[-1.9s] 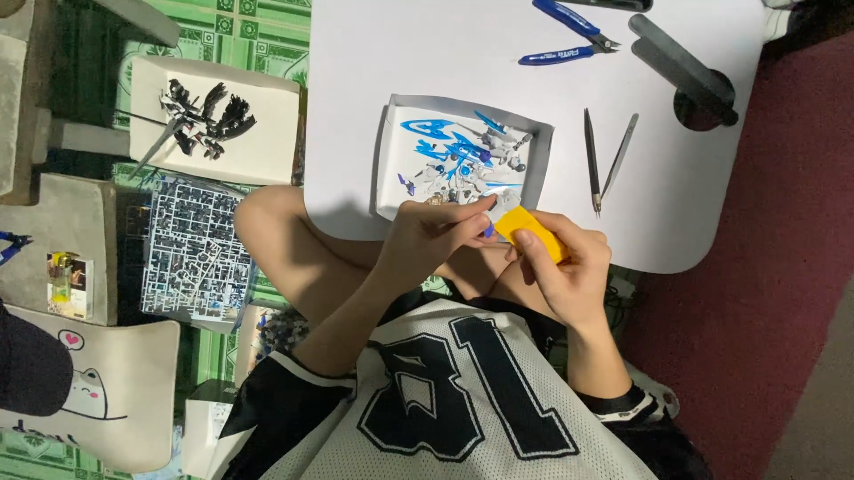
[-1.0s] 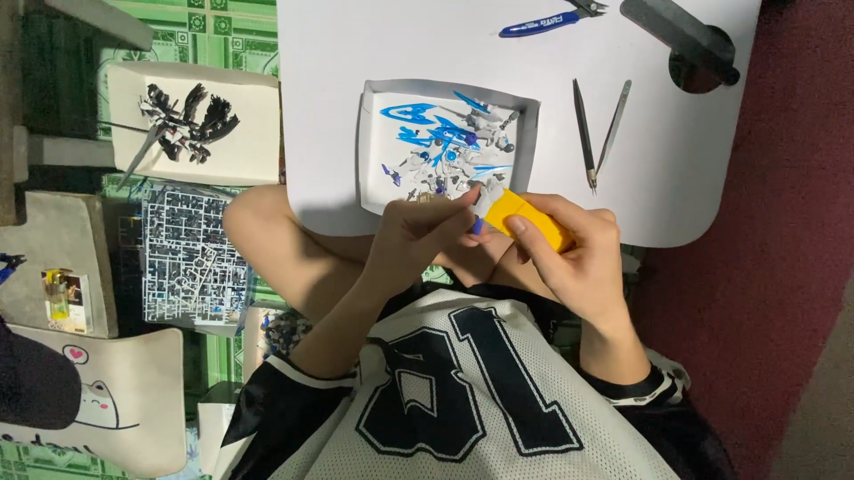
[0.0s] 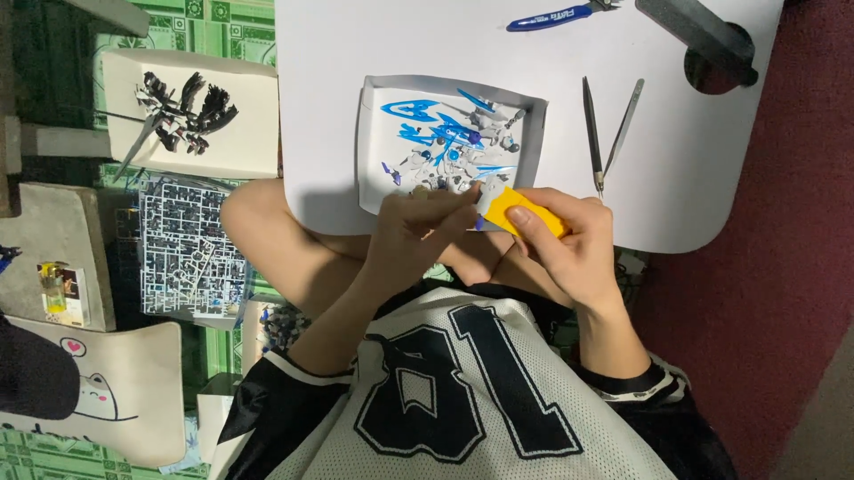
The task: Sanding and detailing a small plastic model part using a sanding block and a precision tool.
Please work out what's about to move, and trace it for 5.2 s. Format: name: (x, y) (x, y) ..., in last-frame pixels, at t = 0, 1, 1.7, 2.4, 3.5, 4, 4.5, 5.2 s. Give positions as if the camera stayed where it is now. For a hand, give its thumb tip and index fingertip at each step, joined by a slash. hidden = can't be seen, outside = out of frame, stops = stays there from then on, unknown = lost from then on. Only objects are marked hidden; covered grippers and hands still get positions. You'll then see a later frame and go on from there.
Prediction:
yellow flat plastic tool: (523, 215) (494, 213) (514, 212) (506, 241) (526, 263) (519, 261) (497, 268) (511, 260)
small white model part with purple tip: (487, 200) (481, 193) (486, 189) (487, 225) (482, 254) (473, 254) (463, 255) (473, 244)
left hand: (466, 211)/(476, 186) (479, 209)/(481, 180) (473, 203)/(483, 171) (484, 232)/(489, 207) (465, 260)/(480, 252) (476, 262)/(494, 239) (451, 262)/(468, 241) (475, 247)/(483, 228)
right hand: (513, 209)/(501, 200) (496, 218)/(492, 204) (503, 204)/(491, 198) (505, 243)/(496, 231) (533, 249)/(519, 253) (535, 255)/(512, 257) (509, 255)/(489, 261) (524, 255)/(500, 249)

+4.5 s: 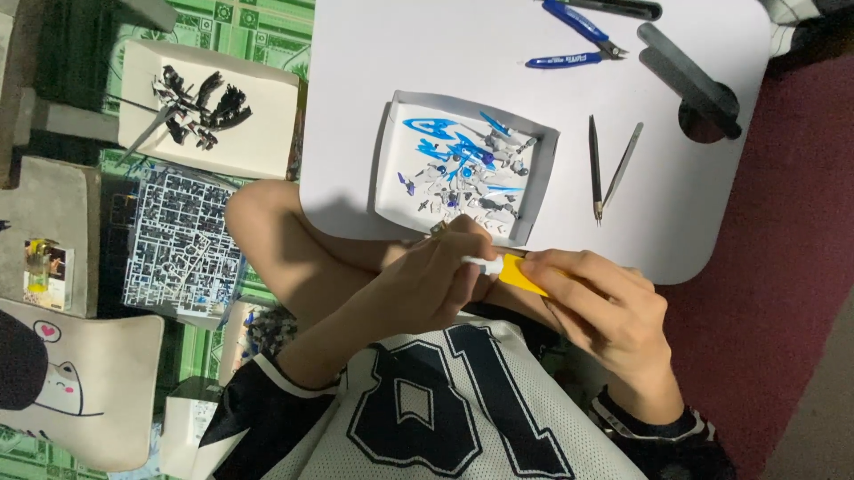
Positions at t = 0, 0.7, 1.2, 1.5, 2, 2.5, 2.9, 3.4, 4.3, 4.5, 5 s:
yellow flat plastic tool: (523, 276) (528, 273) (516, 267) (516, 266) (539, 262) (566, 249) (559, 246) (564, 253) (568, 258) (568, 258) (581, 266)
small white model part with purple tip: (486, 264) (491, 257) (491, 257) (493, 254) (476, 244) (482, 254) (501, 257) (505, 270) (516, 280) (516, 280) (527, 277)
left hand: (475, 270)/(490, 252) (493, 260)/(502, 243) (495, 260)/(502, 239) (492, 260)/(502, 239) (489, 251)/(487, 235) (491, 259)/(493, 245) (497, 276)/(503, 241) (497, 275)/(507, 251) (507, 308)/(503, 282) (509, 312)/(504, 288) (502, 313)/(518, 302)
right hand: (536, 264)/(515, 269) (541, 270)/(519, 262) (539, 269)/(515, 264) (538, 267)/(516, 265) (542, 259)/(530, 253) (566, 247)/(559, 229) (536, 258)/(537, 240) (539, 263)/(537, 249) (545, 279)/(542, 247) (545, 279)/(545, 248) (541, 283)/(559, 269)

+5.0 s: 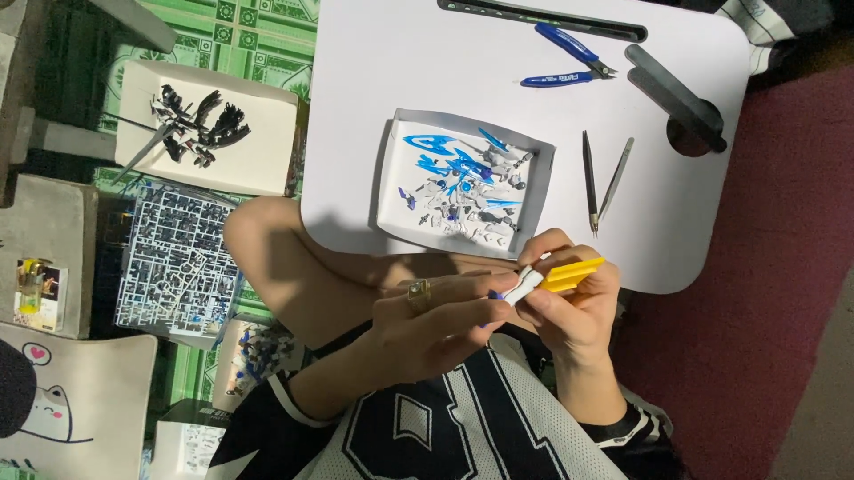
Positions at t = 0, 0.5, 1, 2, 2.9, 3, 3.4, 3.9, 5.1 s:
yellow flat plastic tool: (570, 275) (574, 279) (574, 278) (569, 282) (537, 282) (537, 282) (540, 274) (533, 267) (530, 252)
small white model part with purple tip: (519, 287) (513, 290) (514, 292) (501, 267) (501, 251) (501, 251) (499, 251) (496, 242) (492, 232)
left hand: (496, 321)/(512, 310) (487, 313)/(492, 298) (480, 311)/(497, 306) (484, 295)/(486, 286) (490, 281)/(489, 263) (491, 278)/(490, 260) (492, 276)/(490, 238) (483, 262)/(483, 236) (489, 249)/(504, 209)
right hand: (533, 292)/(549, 278) (530, 294)/(556, 286) (536, 294)/(555, 277) (547, 286)/(547, 273) (518, 283)/(523, 253) (519, 285)/(521, 253) (522, 275)/(521, 246) (519, 265)/(508, 258) (515, 255)/(511, 240)

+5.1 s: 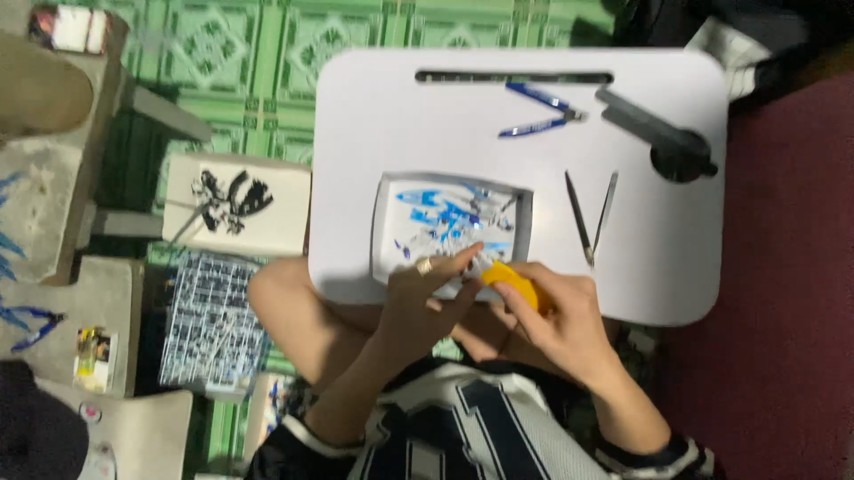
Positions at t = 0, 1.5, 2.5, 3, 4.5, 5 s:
yellow flat plastic tool: (515, 284) (498, 269) (494, 271) (494, 277) (488, 272) (511, 277)
small white model part with purple tip: (476, 267) (479, 254) (466, 262) (471, 258) (463, 256) (457, 258)
left hand: (478, 283)/(483, 245) (478, 277)/(489, 231) (457, 271)/(460, 292) (459, 274)/(462, 285) (450, 276)/(452, 284) (439, 255)/(469, 294)
right hand: (501, 287)/(496, 274) (493, 272)/(494, 297) (495, 275)/(483, 288) (491, 273)/(479, 294) (488, 268)/(478, 288) (504, 286)/(498, 287)

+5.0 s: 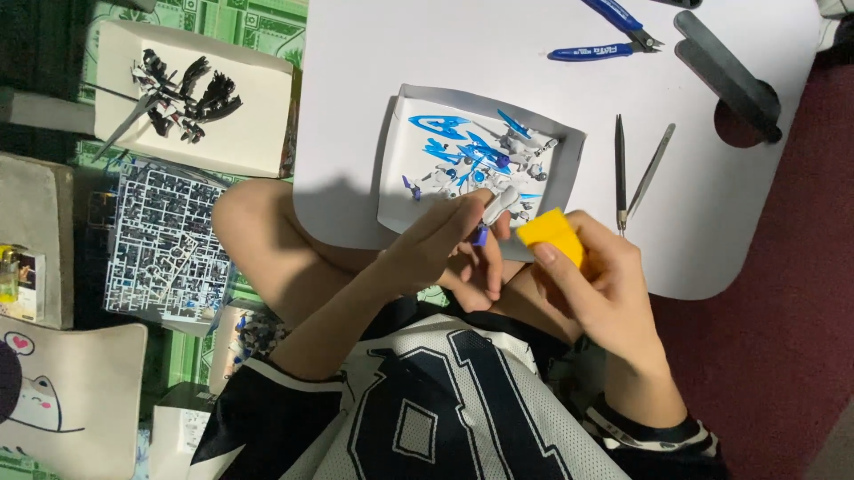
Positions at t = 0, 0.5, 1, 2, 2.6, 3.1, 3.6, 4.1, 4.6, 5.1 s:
yellow flat plastic tool: (552, 237) (536, 249) (509, 258) (542, 228) (554, 275) (552, 281) (541, 273) (527, 275) (517, 278) (519, 284)
small white model part with purple tip: (495, 211) (485, 194) (487, 208) (458, 192) (484, 218) (493, 235) (493, 222) (487, 222) (489, 225) (492, 233)
left hand: (475, 206)/(502, 254) (507, 229)/(488, 208) (488, 216)/(489, 202) (447, 190)/(468, 177) (490, 231)/(489, 190) (494, 246)/(497, 215) (498, 240)/(503, 201) (490, 234)/(499, 197) (500, 226)/(517, 201) (493, 225)/(512, 211)
right hand: (543, 248)/(533, 247) (490, 232)/(512, 227) (490, 249)/(503, 224) (534, 225)/(541, 213) (532, 259)/(524, 258) (534, 264)/(522, 267) (517, 255)/(507, 263) (511, 257)/(500, 256) (506, 265)/(507, 248) (510, 303)/(507, 248)

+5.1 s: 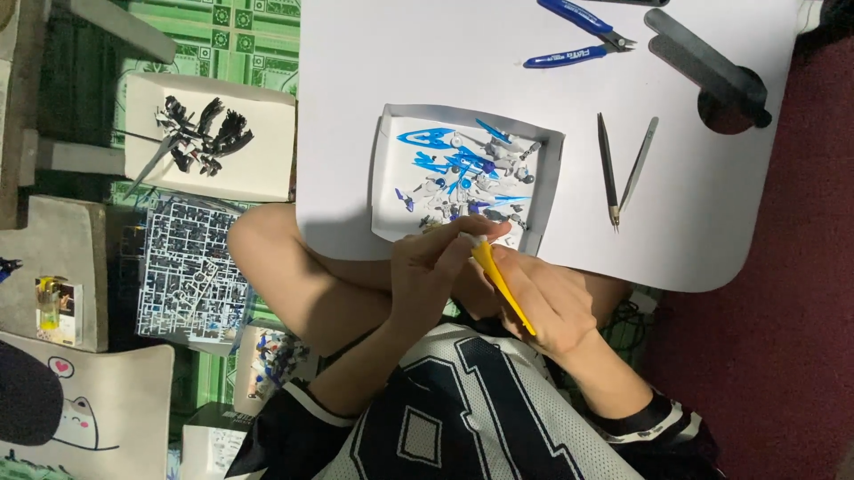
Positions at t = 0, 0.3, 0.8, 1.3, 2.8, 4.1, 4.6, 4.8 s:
yellow flat plastic tool: (503, 287) (504, 275) (494, 271) (485, 265) (530, 255) (521, 265) (517, 258) (511, 264)
small white model part with purple tip: (479, 241) (470, 234) (466, 232) hidden (470, 221) stops
left hand: (478, 233)/(497, 220) (469, 225)/(490, 210) (461, 227)/(482, 215) (460, 224)/(478, 216) (454, 206)/(478, 191) (475, 207)/(492, 202) (478, 218)/(489, 204) (480, 222)/(486, 203)
right hand: (495, 306)/(491, 254) (489, 265)/(484, 241) (490, 259)/(480, 244) (484, 246)/(471, 234) (504, 239)/(499, 243) (507, 250)/(496, 256) (498, 246)/(490, 257) (493, 248)/(482, 256)

